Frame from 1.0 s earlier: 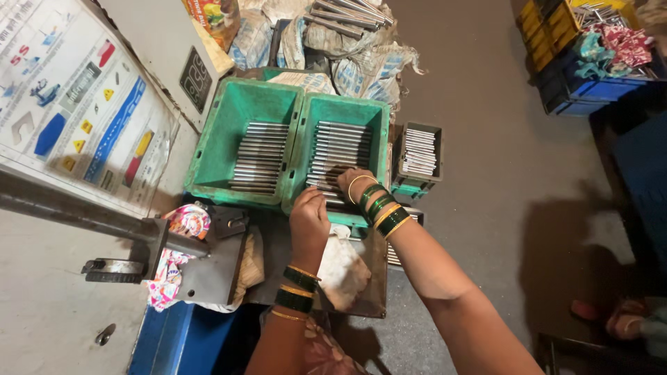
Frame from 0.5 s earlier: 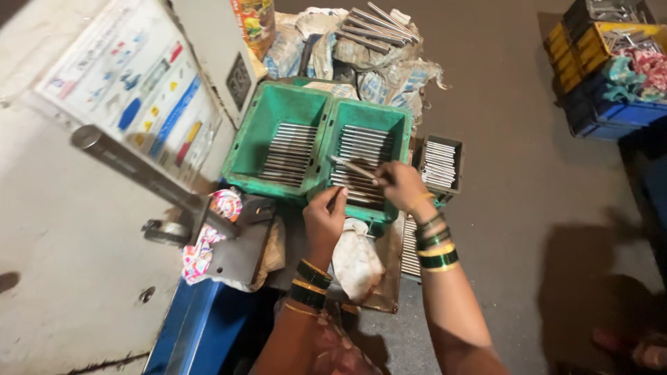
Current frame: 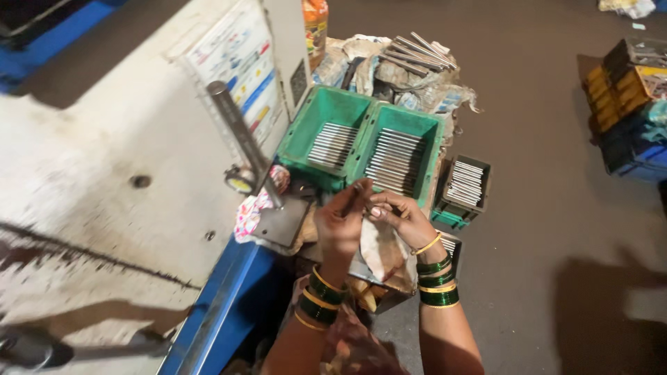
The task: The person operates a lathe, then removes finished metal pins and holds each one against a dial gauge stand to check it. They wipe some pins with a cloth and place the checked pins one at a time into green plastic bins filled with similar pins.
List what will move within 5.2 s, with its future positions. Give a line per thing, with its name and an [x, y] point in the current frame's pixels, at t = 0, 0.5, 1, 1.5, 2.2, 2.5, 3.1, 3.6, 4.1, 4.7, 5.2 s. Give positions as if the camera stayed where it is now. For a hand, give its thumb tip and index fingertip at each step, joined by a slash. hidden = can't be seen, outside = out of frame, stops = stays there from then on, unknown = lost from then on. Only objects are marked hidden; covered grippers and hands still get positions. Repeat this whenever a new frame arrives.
shiny metal pin: [367, 204] [332, 256] [300, 291] [296, 295] [274, 309] [296, 282] [301, 282] [306, 304] [280, 300] [271, 286] [224, 278]
left hand: [365, 196]/[362, 180] [320, 280]/[322, 255] [282, 311]/[289, 288] [276, 329]/[282, 305] [266, 333]/[263, 319] [265, 311]/[262, 301] [310, 296]/[293, 301] [312, 316]/[287, 324] [285, 323]/[260, 328] [117, 317]/[90, 322] [120, 310]/[101, 309]
right hand: [376, 212]/[370, 201] [341, 251]/[329, 242] [300, 276]/[291, 265] [298, 279]/[289, 260] [295, 294]/[282, 283] [317, 263]/[299, 264] [300, 259]/[284, 250] [295, 283]/[278, 267] [290, 265]/[273, 264] [272, 253]/[271, 281] [237, 249]/[239, 281]

